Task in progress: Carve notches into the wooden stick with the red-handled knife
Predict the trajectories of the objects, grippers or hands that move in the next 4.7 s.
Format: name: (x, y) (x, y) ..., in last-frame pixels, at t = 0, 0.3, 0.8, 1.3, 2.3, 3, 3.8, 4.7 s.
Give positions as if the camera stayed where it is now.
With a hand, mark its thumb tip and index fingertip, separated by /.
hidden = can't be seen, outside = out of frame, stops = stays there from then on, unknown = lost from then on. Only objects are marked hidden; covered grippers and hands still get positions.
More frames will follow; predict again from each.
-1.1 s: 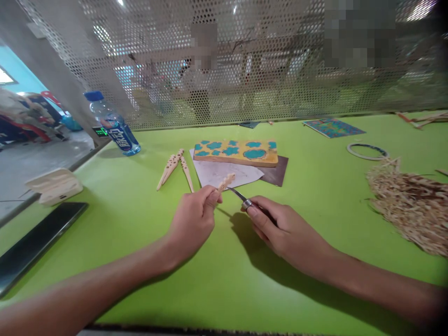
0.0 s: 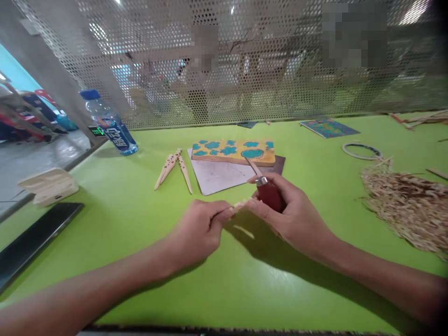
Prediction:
notched wooden stick: (233, 209) (227, 195) (209, 208) (208, 208) (206, 208) (205, 208) (205, 203) (204, 197)
red-handled knife: (265, 187) (270, 184) (249, 234) (252, 240) (251, 242) (248, 239) (249, 237) (252, 220)
left hand: (232, 210)/(226, 230) (219, 197)/(216, 194) (217, 184)/(210, 179) (218, 192)/(207, 179) (217, 197)/(201, 181) (219, 196)/(200, 180) (218, 199)/(201, 180) (217, 187)/(198, 174)
right hand: (245, 199)/(251, 191) (247, 193)/(256, 207) (243, 236)/(243, 246) (250, 245)/(255, 258) (247, 247)/(248, 259) (245, 241)/(255, 264) (247, 242)/(245, 249) (251, 223)/(246, 228)

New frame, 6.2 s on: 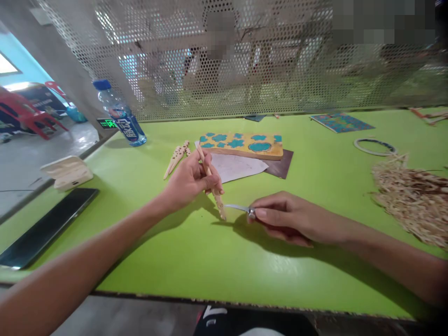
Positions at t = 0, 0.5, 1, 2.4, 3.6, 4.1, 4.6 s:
notched wooden stick: (212, 183) (211, 182) (214, 182) (212, 181) (209, 178) (214, 182) (217, 194)
red-handled knife: (255, 214) (257, 202) (253, 212) (256, 212) (255, 211) (255, 203) (257, 198)
left hand: (229, 177)/(208, 167) (222, 174)/(210, 167) (227, 178)/(213, 169) (224, 177)/(212, 171) (223, 174)/(209, 169) (224, 174)/(216, 178) (217, 193)/(220, 194)
right hand: (254, 211)/(255, 226) (252, 207)/(251, 211) (252, 216)/(244, 212) (252, 215)/(249, 222) (255, 213)/(247, 217) (258, 206)/(252, 205) (257, 197)/(254, 198)

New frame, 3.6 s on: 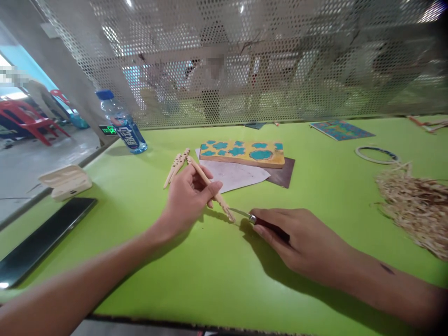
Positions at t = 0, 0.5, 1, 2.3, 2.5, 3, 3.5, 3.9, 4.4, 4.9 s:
notched wooden stick: (211, 188) (216, 192) (219, 204) (232, 189) stops
red-handled knife: (259, 222) (258, 213) (260, 208) (262, 205) (261, 206) (259, 203) (261, 207) (258, 207) (258, 205) (261, 205)
left hand: (226, 184)/(211, 179) (226, 184)/(218, 188) (220, 203)/(222, 204) (230, 193)/(222, 210) (229, 190)/(218, 210) (231, 186)/(219, 208) (228, 190)/(225, 207) (231, 188)/(219, 208) (233, 187)/(221, 207) (230, 190)/(223, 208)
right hand: (259, 225)/(251, 228) (262, 217)/(255, 216) (260, 208)/(257, 207) (256, 208)/(260, 218) (255, 209)/(258, 217) (256, 208)/(251, 202) (252, 219)/(257, 220) (254, 214)/(259, 219) (263, 211)/(259, 212) (253, 213)/(264, 221)

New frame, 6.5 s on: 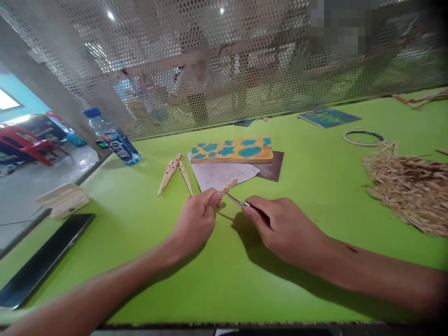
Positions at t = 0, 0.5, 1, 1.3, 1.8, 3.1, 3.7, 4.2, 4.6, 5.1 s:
notched wooden stick: (222, 192) (221, 192) (221, 206) (220, 208) (220, 208) (208, 198) (202, 198) (202, 191) (226, 210) (237, 230)
red-handled knife: (249, 207) (250, 205) (254, 216) (252, 210) (251, 211) (252, 216) (250, 213) (250, 212) (271, 190) (294, 196)
left hand: (220, 193)/(217, 211) (217, 195)/(214, 210) (218, 203)/(208, 220) (218, 207)/(208, 223) (214, 211)/(212, 220) (222, 187)/(202, 185) (213, 182)/(201, 182) (212, 175)/(203, 182) (225, 192)/(220, 200) (237, 218)/(217, 215)
right hand: (245, 208)/(253, 223) (249, 206)/(251, 215) (254, 221)/(259, 220) (254, 213)/(256, 220) (258, 215)/(257, 217) (246, 219)/(257, 230) (248, 218)/(265, 227) (252, 217)/(242, 208) (265, 189)/(273, 163) (271, 183)/(293, 207)

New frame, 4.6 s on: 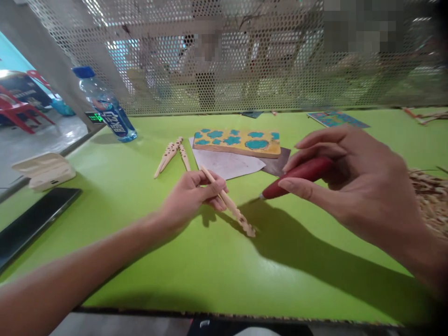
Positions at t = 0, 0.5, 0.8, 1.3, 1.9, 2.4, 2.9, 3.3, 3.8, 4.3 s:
notched wooden stick: (227, 201) (236, 222) (242, 229) (242, 229) (242, 230) (242, 229) (242, 229) (241, 228) (239, 227) (237, 225)
red-handled knife: (286, 184) (322, 192) (364, 214) (359, 224) (373, 243) hidden (378, 246) (371, 245) (357, 245) (348, 242)
left hand: (230, 181)/(223, 189) (239, 210)/(217, 205) (242, 213)/(226, 211) stops
right hand: (279, 182)/(292, 155) (297, 175)/(315, 204) unknown

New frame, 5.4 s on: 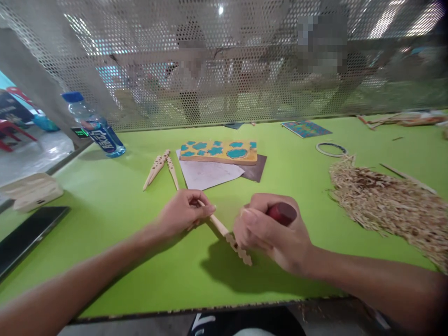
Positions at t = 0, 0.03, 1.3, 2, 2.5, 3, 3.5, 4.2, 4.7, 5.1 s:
notched wooden stick: (221, 229) (222, 228) (213, 201) (193, 177) (201, 186) (204, 187) stops
red-handled knife: (276, 216) (274, 210) (241, 199) (259, 161) (240, 195) (237, 196) (233, 199) (233, 200) (230, 203) (228, 201)
left hand: (224, 210)/(211, 212) (224, 211)/(211, 212) (210, 198)/(201, 220) (197, 179)/(198, 194) (206, 189)/(207, 189) (208, 191)/(209, 190) (207, 192)/(207, 192) (212, 194)/(209, 193) (209, 192)/(207, 203) (206, 192)/(206, 205)
right hand: (241, 215)/(258, 238) (242, 209)/(261, 233) (229, 210)/(228, 210) (250, 162)/(247, 164) (232, 197)/(228, 192) (228, 199)/(232, 203) (223, 201)/(230, 209) (222, 202)/(231, 213) (217, 205)/(231, 215) (217, 206)/(234, 217)

